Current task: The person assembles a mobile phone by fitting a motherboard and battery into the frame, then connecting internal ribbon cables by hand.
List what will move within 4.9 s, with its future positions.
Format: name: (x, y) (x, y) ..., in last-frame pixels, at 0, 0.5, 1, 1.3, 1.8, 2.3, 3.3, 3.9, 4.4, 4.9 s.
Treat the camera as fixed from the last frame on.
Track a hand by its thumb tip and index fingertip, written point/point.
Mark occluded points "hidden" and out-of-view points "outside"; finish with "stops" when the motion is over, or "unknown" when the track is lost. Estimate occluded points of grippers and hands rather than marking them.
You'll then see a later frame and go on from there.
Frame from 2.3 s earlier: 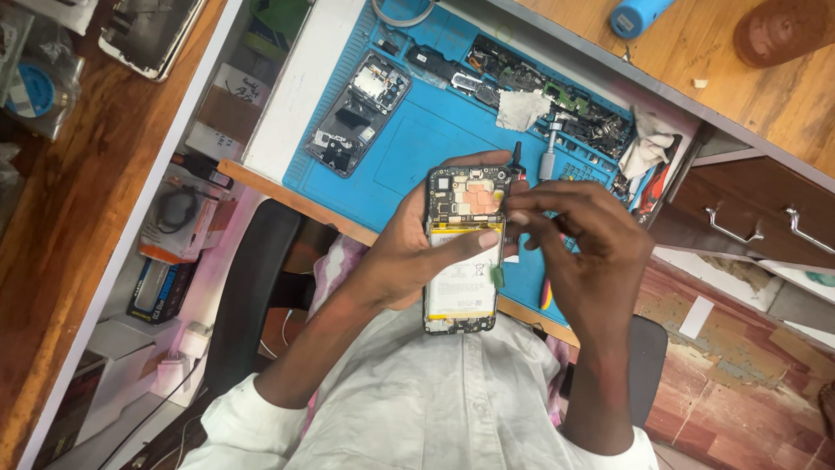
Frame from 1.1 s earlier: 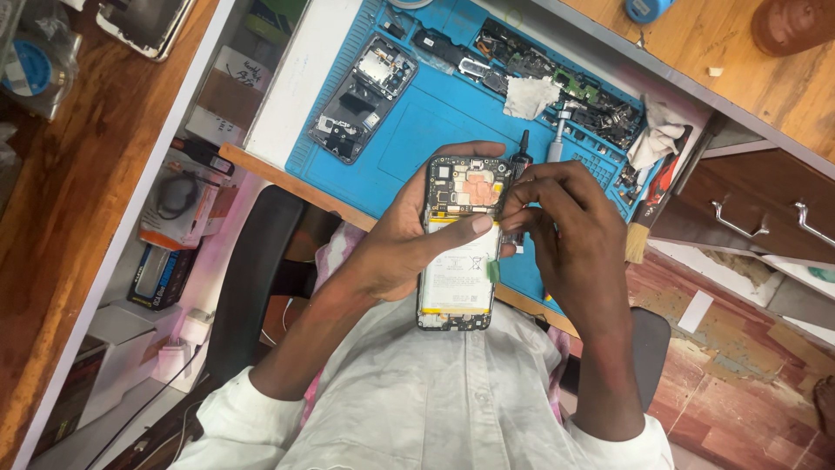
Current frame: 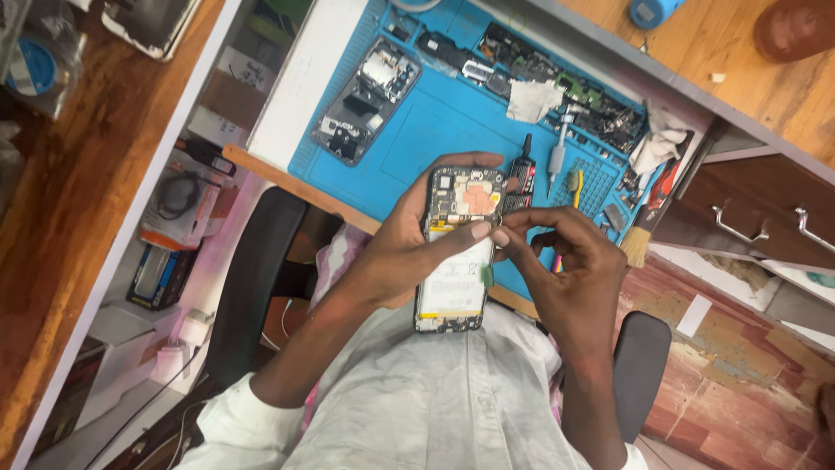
opened phone with exposed motherboard and white battery: (458, 249) (455, 251) (450, 249) (451, 248) (454, 242) (460, 234) stops
left hand: (487, 226)/(494, 162) (485, 227)/(490, 167) (488, 220)/(483, 173) (485, 224)/(480, 179) (485, 219)/(482, 180) (492, 216)/(484, 183) (488, 216)/(477, 165) (489, 216)/(481, 152) stops
right hand: (503, 235)/(510, 219) (496, 231)/(505, 220) (488, 236)/(496, 209) (488, 235)/(494, 207) (497, 232)/(501, 203) (504, 222)/(509, 200) (519, 221)/(518, 191) (518, 215)/(524, 192) (511, 212)/(522, 189) (505, 217)/(521, 185)

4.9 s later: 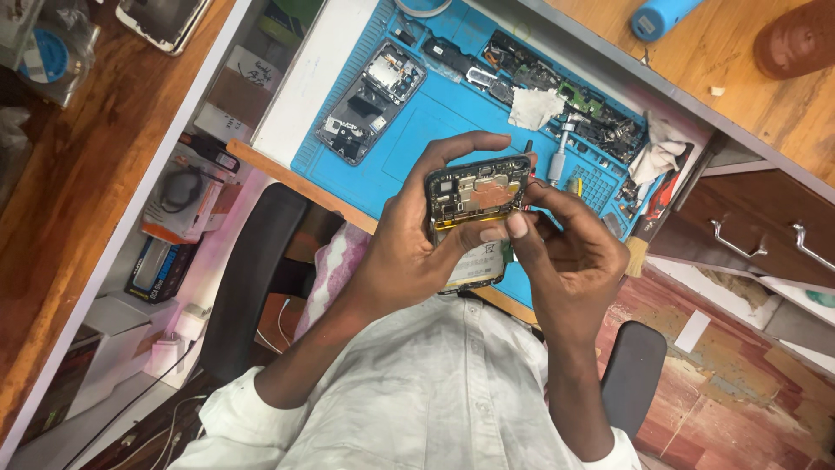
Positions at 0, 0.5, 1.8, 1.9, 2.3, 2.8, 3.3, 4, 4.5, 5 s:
left hand: (504, 231)/(493, 146) (505, 237)/(497, 146) (498, 238)/(472, 121) (501, 235)/(468, 121) (503, 231)/(475, 125) (480, 201)/(454, 105) (471, 184)/(477, 123) (465, 182)/(472, 119) (480, 204)/(482, 125) (454, 174)/(491, 152)
right hand: (516, 217)/(532, 186) (508, 217)/(520, 179) (505, 216)/(510, 176) (506, 215)/(511, 174) (514, 208)/(510, 179) (505, 207)/(504, 178) (503, 208)/(500, 177) (510, 212)/(501, 180) (510, 205)/(504, 190) (513, 205)/(507, 180)

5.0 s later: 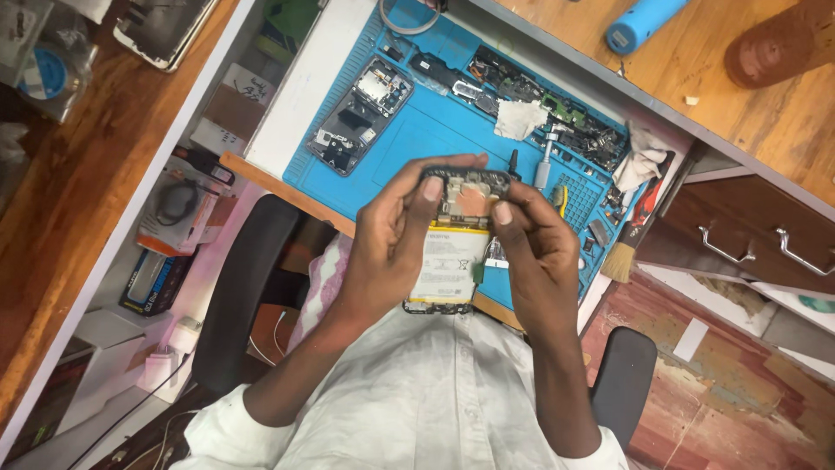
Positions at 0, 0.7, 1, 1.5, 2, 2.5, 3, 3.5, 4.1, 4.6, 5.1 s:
left hand: (437, 183)/(473, 162) (468, 199)/(466, 165) (471, 198)/(459, 153) (461, 194)/(479, 185) (487, 211)/(490, 192) (488, 211)/(489, 199) (483, 203)/(492, 170) (481, 208)/(487, 172) (467, 212)/(477, 170) (463, 210)/(474, 176) (466, 210)/(471, 182)
right hand: (498, 212)/(492, 189) (507, 233)/(492, 183) (534, 210)/(516, 163) (483, 246)/(500, 169) (486, 239)/(500, 181) (494, 229)/(507, 181) (496, 227)/(512, 183) (495, 215)/(503, 178) (488, 213)/(498, 178) (483, 218)/(491, 180) (487, 223)/(495, 184)

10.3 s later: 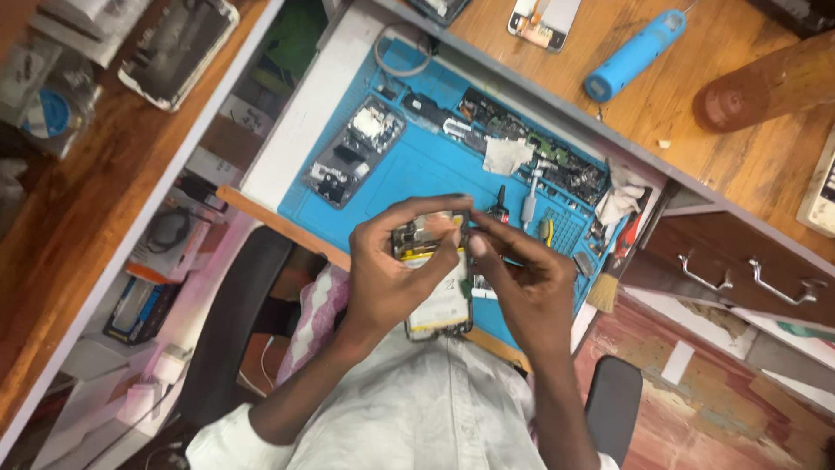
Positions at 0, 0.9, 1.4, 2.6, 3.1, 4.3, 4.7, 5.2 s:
opened phone with exposed motherboard and white battery: (433, 273) (428, 282) (434, 283) (457, 276) (458, 267) (450, 258) (453, 259) (454, 267)
left hand: (457, 239)/(461, 201) (448, 239)/(450, 207) (453, 240)/(456, 208) (474, 228)/(492, 211) (477, 224)/(496, 194) (476, 244)/(484, 191) (478, 241)/(487, 194) (479, 242)/(487, 199)
right hand: (480, 245)/(488, 209) outside/(831, 89) (695, 196)/(645, 150) (489, 252)/(488, 198) (490, 247)/(502, 189) (487, 239)/(490, 187) (482, 238)/(494, 186) (486, 242)/(490, 201)

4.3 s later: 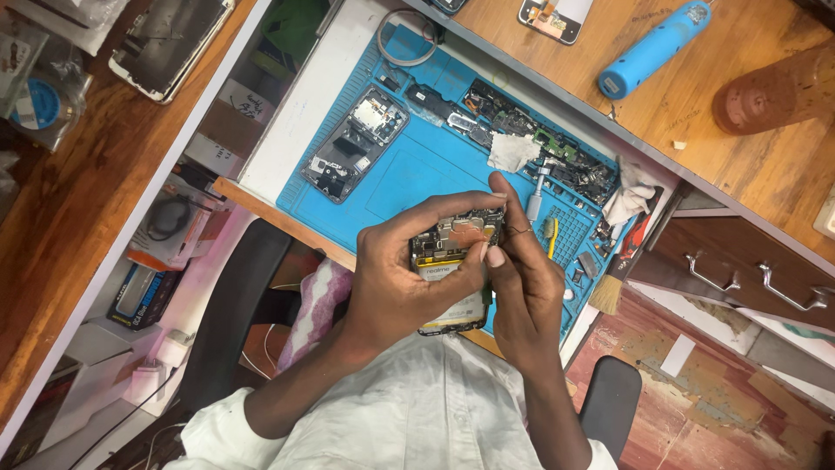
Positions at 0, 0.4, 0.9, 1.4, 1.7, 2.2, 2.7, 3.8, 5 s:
opened phone with exposed motherboard and white battery: (454, 268) (457, 268) (458, 275) (461, 274) (462, 277) (464, 275) (464, 282) (452, 278) (456, 279)
left hand: (481, 254)/(492, 200) (484, 252)/(496, 203) (485, 253)/(495, 208) (485, 253)/(498, 206) (488, 255)/(500, 209) (487, 240)/(500, 202) (489, 246)/(503, 209) (486, 236)/(483, 220) (477, 220)/(490, 207)
right hand: (493, 248)/(499, 193) (488, 246)/(503, 191) (492, 249)/(498, 206) (490, 247)/(502, 201) (496, 250)/(504, 210) (492, 253)/(505, 193) (498, 252)/(503, 213) (492, 251)/(491, 204) (490, 240)/(489, 213)

